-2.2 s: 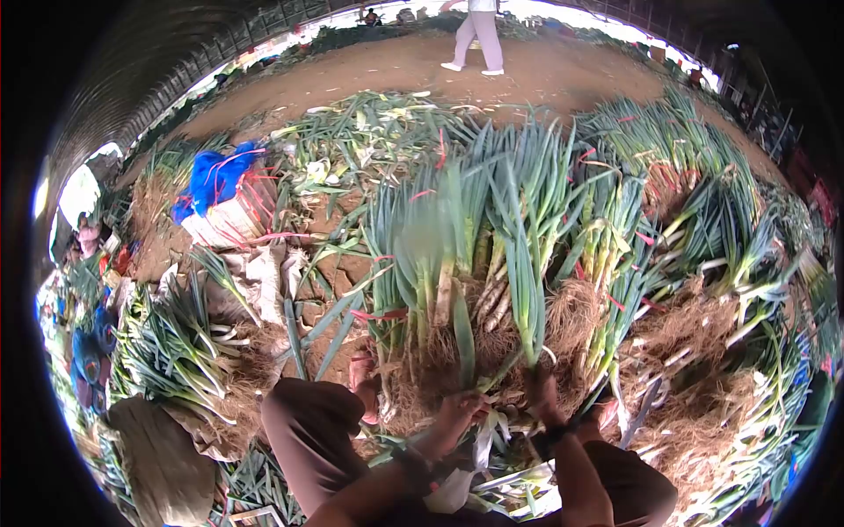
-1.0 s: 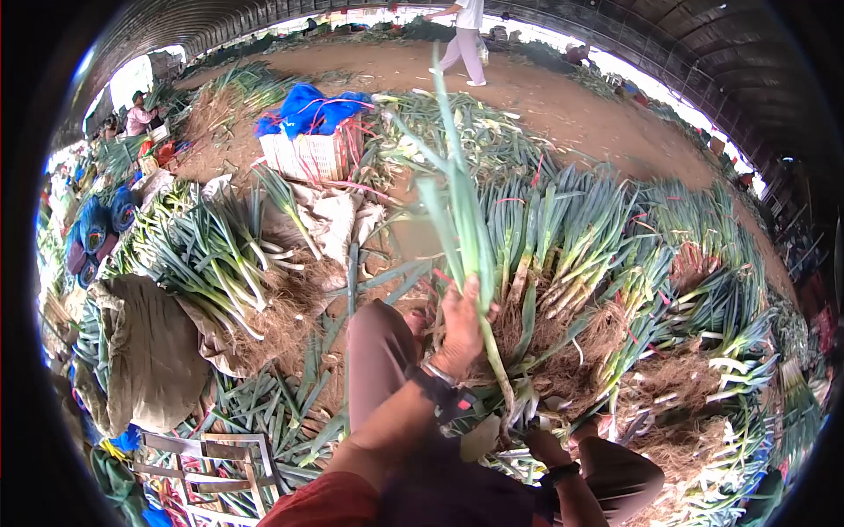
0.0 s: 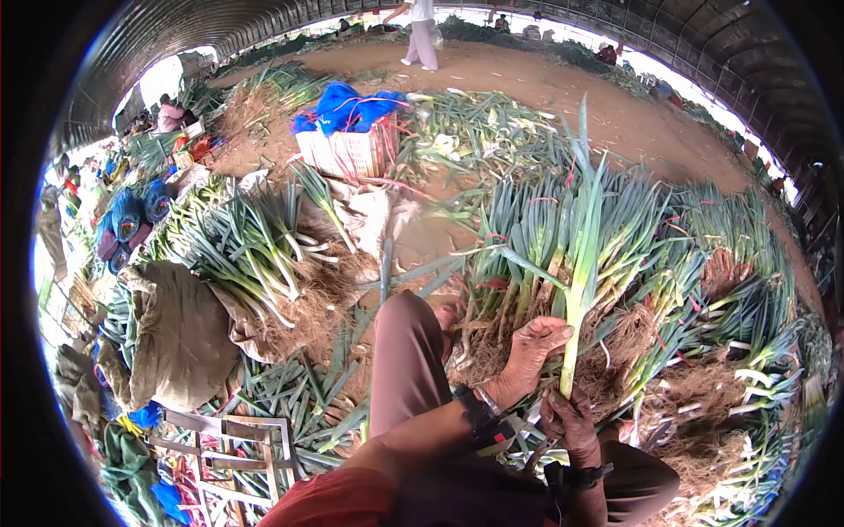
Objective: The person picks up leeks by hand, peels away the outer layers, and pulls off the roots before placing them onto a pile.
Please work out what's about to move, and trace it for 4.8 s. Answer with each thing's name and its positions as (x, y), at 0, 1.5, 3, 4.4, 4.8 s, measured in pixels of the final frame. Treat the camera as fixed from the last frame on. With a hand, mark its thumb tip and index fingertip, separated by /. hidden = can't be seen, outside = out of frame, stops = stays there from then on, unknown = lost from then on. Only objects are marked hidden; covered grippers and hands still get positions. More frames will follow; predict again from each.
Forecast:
leek: (578, 303) (591, 294) (621, 281) (560, 304) (562, 297)
left hand: (566, 334)/(563, 328) (587, 354)/(587, 346) (599, 337)/(616, 327) (561, 320)/(574, 320) (554, 323)/(562, 325)
right hand: (555, 395)/(549, 394) (566, 397)/(572, 377) (594, 408)/(583, 404) (586, 383)/(584, 375) (566, 402)/(565, 391)

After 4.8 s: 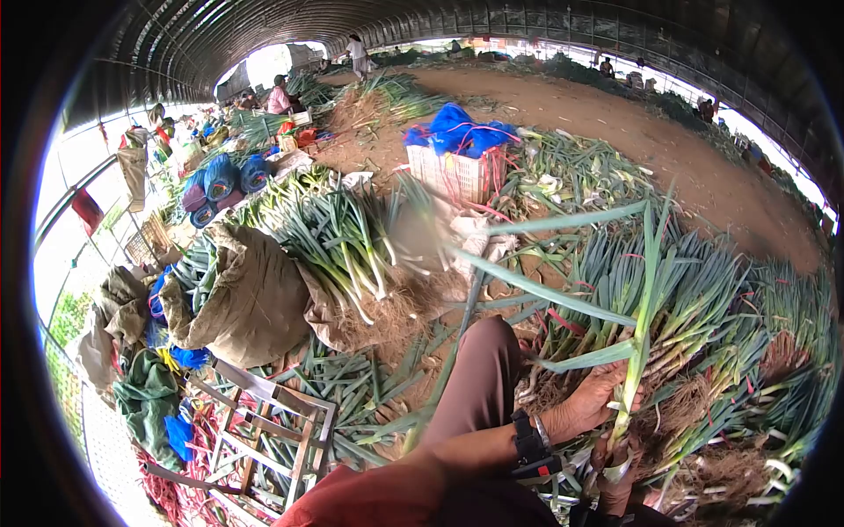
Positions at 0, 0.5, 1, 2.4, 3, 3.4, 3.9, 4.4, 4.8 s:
leek: (640, 345) (619, 335) (643, 325) (615, 281) (610, 273) (606, 278) (651, 304) stops
left hand: (628, 367)/(634, 371) (627, 370)/(630, 350) (616, 366)/(631, 347) (605, 271)/(619, 290) (599, 265)/(610, 282) (601, 273)/(611, 286) (637, 333)/(643, 332) (630, 312)/(631, 318) (642, 317)/(646, 322)
right hand: (618, 442)/(620, 432) (615, 429)/(615, 428) (625, 430)/(642, 415) (604, 366)/(612, 359) (595, 370)/(598, 367) (597, 428)/(602, 416) (626, 385)/(627, 381) (627, 378)/(631, 372) (631, 353)/(639, 347)

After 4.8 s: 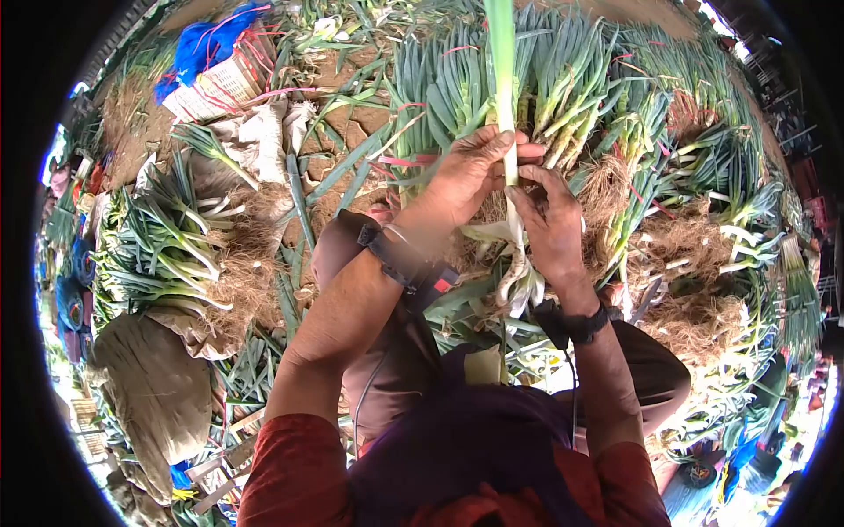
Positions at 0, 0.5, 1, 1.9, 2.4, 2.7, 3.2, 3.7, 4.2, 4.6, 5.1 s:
leek: (506, 112) (510, 123) (510, 132) (452, 105) (440, 124) (406, 121) (329, 119) (405, 125) (380, 116) (416, 118) (439, 111)
left hand: (508, 131)/(518, 135) (518, 140)/(523, 142) (519, 142)/(521, 146) (452, 104)/(469, 102) (424, 95)/(458, 97) (372, 88)/(400, 86) (305, 100)/(319, 94) (375, 98)/(394, 98) (372, 79)/(370, 87) (433, 99)/(454, 111) (458, 116)/(473, 135)
right hand: (516, 193)/(525, 178) (521, 193)/(530, 186) (525, 201)/(530, 188) (541, 241)/(535, 231) (494, 251)/(485, 240) (515, 296)/(510, 285) (540, 334)/(543, 324) (462, 276)/(475, 271) (618, 333)/(615, 323) (596, 182)/(591, 183) (583, 133)/(582, 138)

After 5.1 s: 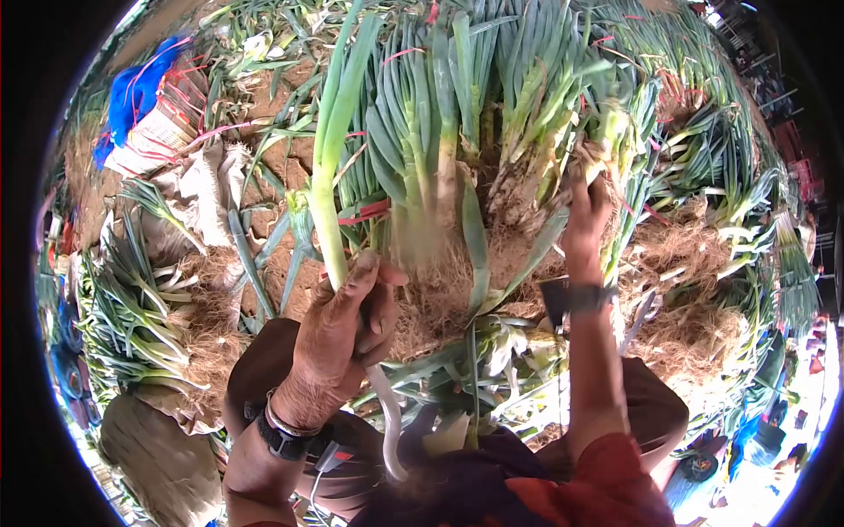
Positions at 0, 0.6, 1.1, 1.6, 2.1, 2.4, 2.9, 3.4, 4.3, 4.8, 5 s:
leek: (332, 250) (358, 246) (276, 382) (183, 308) (325, 369) (285, 334) (207, 327) (315, 319) (279, 330) (232, 317) (244, 283)
leek: (609, 138) (636, 178) (334, 226) (187, 270) (387, 307) (348, 319) (247, 313) (371, 315) (318, 287) (228, 272) (247, 235)
left hand: (363, 256)/(394, 278) (422, 242)/(437, 235) (255, 389)/(306, 321) (215, 296)/(226, 266) (415, 378)/(410, 351) (324, 309)/(336, 299) (169, 279)/(187, 279) (310, 287)/(332, 271) (255, 274)/(264, 263) (247, 287)/(267, 280) (276, 266)/(295, 263)
right hand: (568, 175)/(566, 177) (576, 244)/(588, 225) (485, 277)/(483, 260) (478, 288)/(472, 263) (489, 373)/(485, 349) (478, 422)/(493, 389) (507, 416)/(507, 403) (478, 344)/(475, 318) (472, 379)/(471, 355) (522, 167)/(523, 170) (518, 155)/(535, 160)

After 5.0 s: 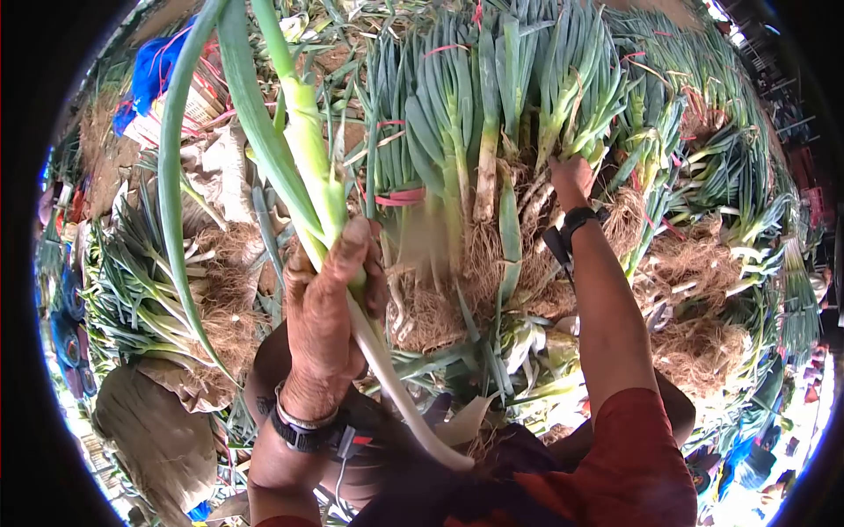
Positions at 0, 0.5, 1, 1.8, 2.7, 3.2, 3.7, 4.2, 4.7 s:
leek: (314, 248) (361, 287) (497, 349) (324, 306) (443, 315) (361, 291) (382, 328) (405, 348) (408, 351)
leek: (323, 198) (379, 238) (545, 322) (324, 257) (480, 289) (358, 249) (359, 288) (393, 307) (396, 307)
leek: (572, 148) (576, 210) (586, 340) (350, 320) (505, 343) (429, 255) (459, 297) (465, 324) (463, 315)
left hand: (359, 231)/(369, 233) (432, 280)/(423, 250) (539, 379)/(552, 338) (391, 295)/(365, 233) (500, 325)/(500, 284) (409, 264)/(407, 244) (416, 305)/(401, 235) (462, 329)/(450, 270) (464, 328)/(452, 279)
right hand: (554, 158)/(569, 164) (546, 277)/(540, 286) (571, 424)/(557, 420) (544, 396)/(550, 384) (569, 348)/(571, 342) (584, 362)/(587, 345) (574, 403)/(573, 394) (556, 396)/(564, 387) (572, 379)/(572, 375)

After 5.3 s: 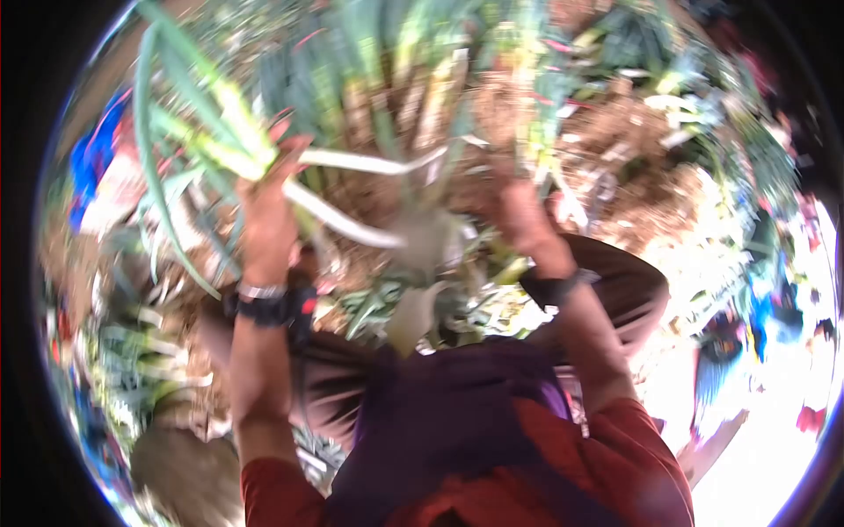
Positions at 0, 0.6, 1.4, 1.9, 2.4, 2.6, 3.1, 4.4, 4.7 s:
leek: (264, 175) (484, 110) hidden hidden hidden hidden hidden hidden hidden
leek: (257, 145) (501, 98) hidden hidden hidden hidden hidden hidden hidden
leek: (310, 157) (508, 115) hidden hidden hidden hidden hidden hidden hidden
thick leek: hidden hidden (468, 63) (411, 50) (434, 74) (455, 77) (500, 82) (267, 175) (225, 193)
left hand: (299, 171)/(295, 140) (538, 101)/(507, 60) (452, 191)/(452, 188) (389, 167)/(396, 164) (388, 167)/(388, 162) (399, 171)/(395, 172) (446, 179)/(452, 180) (263, 116)/(298, 102) (175, 152)/(212, 132)
right hand: (465, 204)/(463, 177) (498, 228)/(494, 212) (675, 138)/(669, 135) (418, 101)/(421, 110) (442, 136)/(438, 142) (449, 156)/(447, 155) (467, 167)/(461, 171) (425, 187)/(423, 174) (484, 271)/(482, 259)

